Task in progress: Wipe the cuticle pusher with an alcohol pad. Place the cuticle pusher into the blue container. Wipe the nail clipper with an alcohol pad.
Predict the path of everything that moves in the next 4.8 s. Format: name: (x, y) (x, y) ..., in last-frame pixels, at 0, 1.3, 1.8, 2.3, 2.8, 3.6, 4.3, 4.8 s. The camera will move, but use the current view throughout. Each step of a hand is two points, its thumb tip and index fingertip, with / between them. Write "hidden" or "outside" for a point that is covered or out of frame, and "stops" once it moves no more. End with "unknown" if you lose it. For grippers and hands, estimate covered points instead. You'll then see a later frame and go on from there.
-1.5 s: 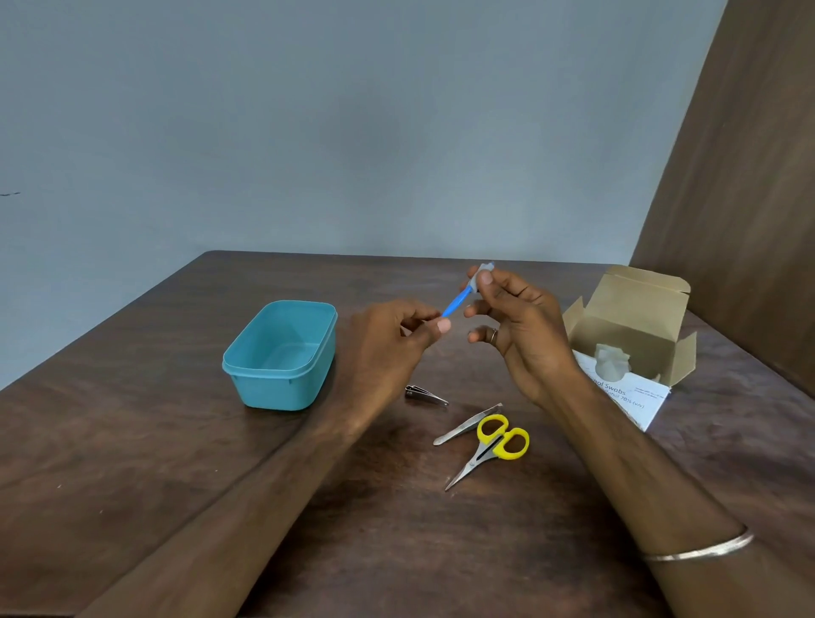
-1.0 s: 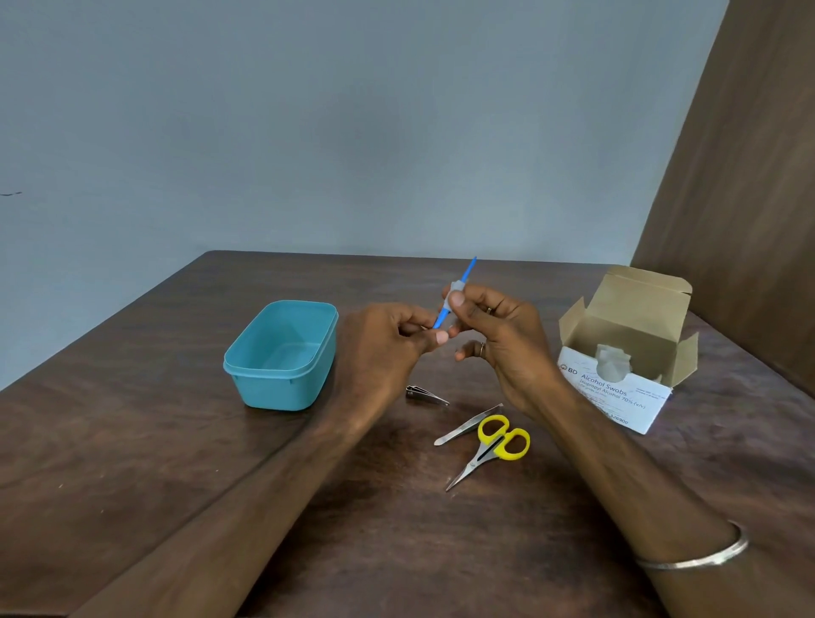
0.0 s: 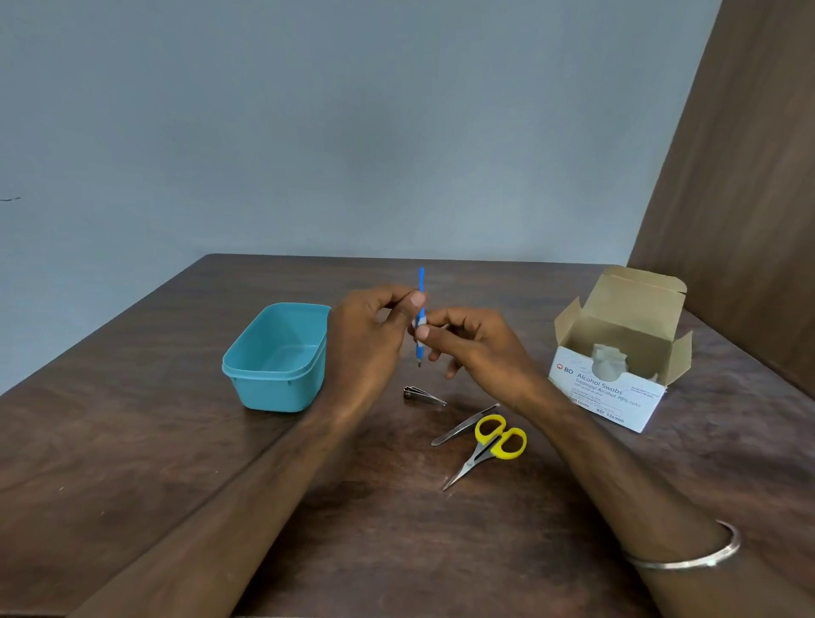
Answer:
blue cuticle pusher: (420, 316) (423, 309) (383, 279) (313, 326) hidden hidden hidden hidden
white alcohol pad: (420, 326) (464, 313) (468, 299) (441, 328) (445, 330) (452, 321) (434, 338) (437, 336)
metal nail clipper: (423, 395) (423, 395) (423, 395) (423, 395) (423, 395) (440, 370) (422, 339) (433, 341)
left hand: (417, 291)/(428, 296) (403, 322)/(406, 304) (364, 288)/(366, 280) (304, 348)/(301, 342) (296, 338)/(303, 331) (427, 369)/(436, 370) (415, 335)/(429, 328) (426, 353)/(438, 327)
right hand: (420, 327)/(410, 327) (461, 310)/(457, 321) (470, 300)/(470, 274) (446, 313)/(447, 317) (448, 329)/(443, 319) (447, 318)/(447, 311) (433, 333)/(432, 328) (431, 336)/(439, 319)

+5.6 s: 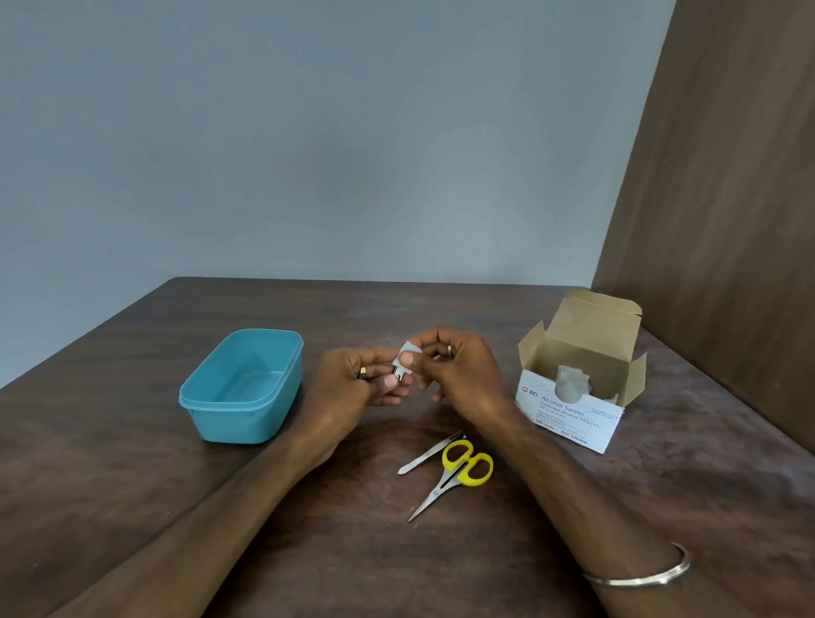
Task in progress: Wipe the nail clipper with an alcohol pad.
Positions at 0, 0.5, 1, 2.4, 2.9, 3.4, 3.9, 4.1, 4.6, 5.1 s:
white alcohol pad: (406, 357) (409, 354) (409, 358) (415, 344) (409, 351) (410, 351) (413, 343) (416, 343) (417, 342) (411, 345)
metal nail clipper: (400, 373) (398, 369) (398, 360) (393, 359) (388, 352) (401, 377) (400, 373) (401, 371) (397, 369) (388, 349)
left hand: (391, 379)/(408, 359) (391, 380)/(408, 358) (401, 370)/(406, 350) (403, 366)/(401, 349) (390, 354)/(387, 341) (404, 374)/(406, 362) (403, 373)/(403, 360) (404, 371)/(402, 358) (399, 372)/(401, 355) (392, 365)/(387, 338)
right hand: (402, 354)/(406, 350) (403, 354)/(405, 350) (404, 358)/(408, 343) (413, 343)/(422, 326) (408, 347)/(411, 338) (408, 347)/(411, 338) (410, 339)/(410, 338) (412, 339)/(410, 340) (415, 339)/(410, 342) (409, 345)/(408, 341)

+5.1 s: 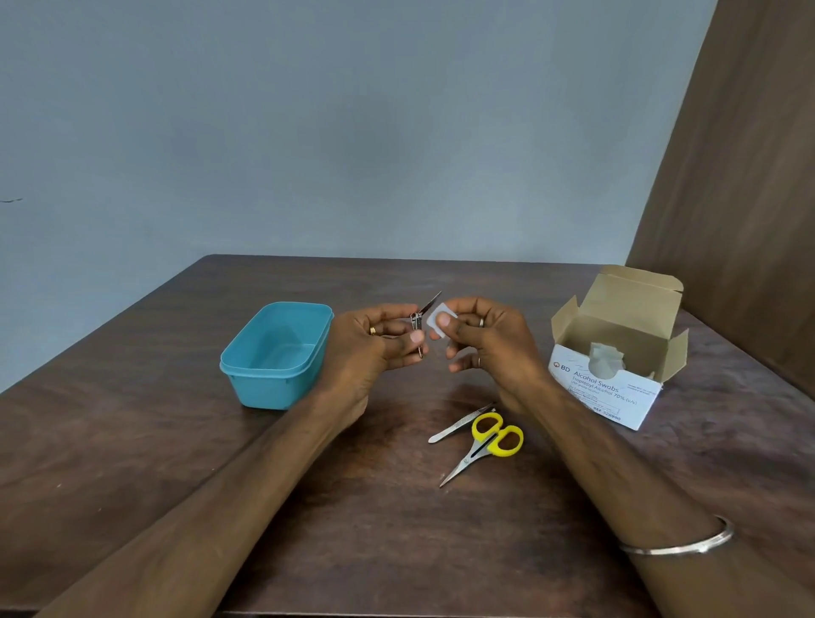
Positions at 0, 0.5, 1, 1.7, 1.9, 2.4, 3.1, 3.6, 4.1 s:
white alcohol pad: (441, 319) (435, 328) (435, 335) (434, 338) (433, 346) (428, 335) (426, 339) (428, 329) (430, 330)
metal nail clipper: (419, 321) (427, 332) (426, 344) (422, 331) (423, 332) (415, 329) (416, 331) (418, 324) (421, 325)
left hand: (422, 338)/(416, 311) (426, 335)/(425, 313) (422, 318)/(425, 303) (412, 316)/(418, 309) (412, 321)/(415, 311) (410, 329)/(419, 313) (415, 328)/(422, 318) (420, 328)/(415, 289) (425, 329)/(414, 284)
right hand: (439, 318)/(438, 314) (429, 332)/(425, 331) (424, 341)/(426, 332) (427, 341)/(424, 329) (428, 351)/(423, 330) (423, 336)/(426, 330) (421, 337)/(424, 332) (425, 326)/(425, 333) (428, 331)/(422, 337)

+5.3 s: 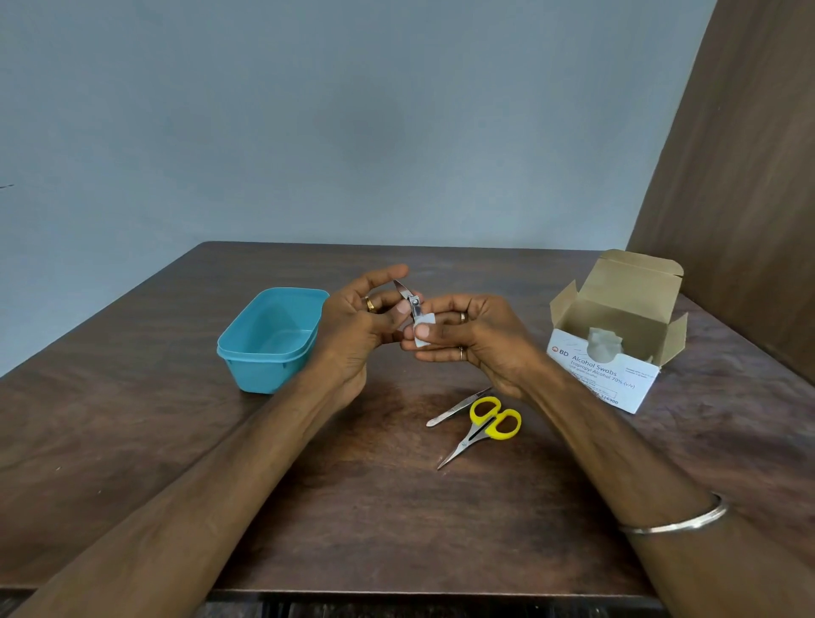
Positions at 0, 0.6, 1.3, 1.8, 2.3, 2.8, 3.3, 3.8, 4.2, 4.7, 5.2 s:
white alcohol pad: (424, 329) (430, 320) (431, 312) (437, 305) (438, 301) (435, 308) stops
left hand: (411, 307)/(406, 270) (407, 298)/(409, 280) (414, 309)/(423, 293) (403, 296)/(405, 284) (412, 302)/(414, 286) (414, 302)/(414, 285) (414, 307)/(413, 288) (413, 311)/(408, 289) (415, 312)/(412, 291) stops
right hand: (419, 332)/(414, 316) (423, 320)/(418, 313) (427, 310)/(421, 313) (433, 305)/(433, 299) (437, 298)/(434, 292) (432, 303)/(429, 298) (432, 306)/(429, 297) (429, 313)/(438, 271) (428, 313)/(439, 268) (430, 317)/(438, 268) (434, 308)/(443, 262)

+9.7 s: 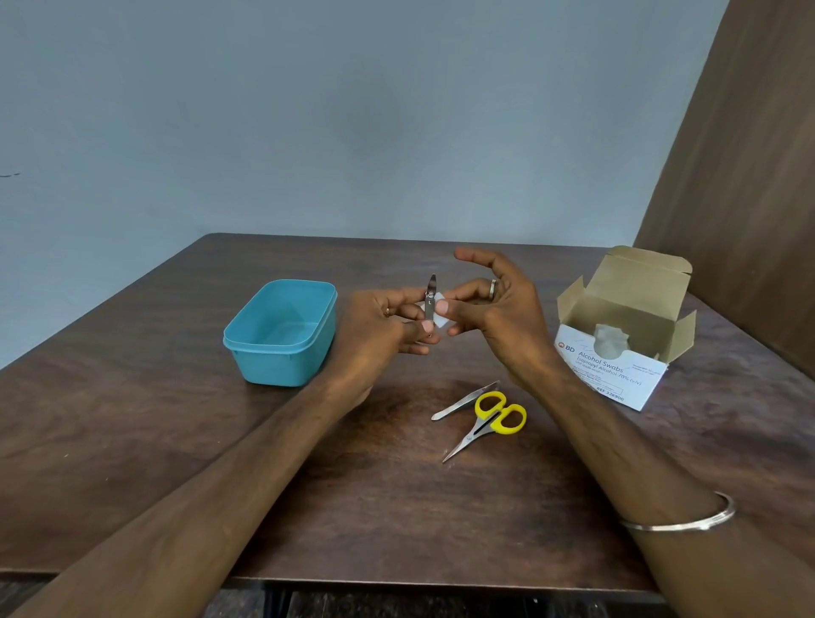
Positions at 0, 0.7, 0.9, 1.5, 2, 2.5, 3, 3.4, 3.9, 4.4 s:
metal nail clipper: (430, 305) (432, 305) (431, 306) (431, 303) (422, 303) (427, 305) (426, 304) (415, 306) (415, 301) (343, 240)
left hand: (431, 325)/(436, 294) (432, 327)/(435, 293) (431, 327)/(435, 294) (430, 322)/(432, 291) (413, 305)/(428, 281) (423, 308)/(431, 275) (424, 311)/(425, 302) (419, 307)/(418, 301) (421, 306)/(420, 298) (349, 246)/(349, 227)
right hand: (439, 306)/(455, 256) (440, 307)/(454, 256) (438, 308)/(452, 257) (446, 296)/(459, 254) (440, 309)/(431, 281) (445, 313)/(440, 282) (444, 313)/(445, 283) (433, 313)/(435, 282) (450, 314)/(441, 290) (449, 326)/(437, 309)

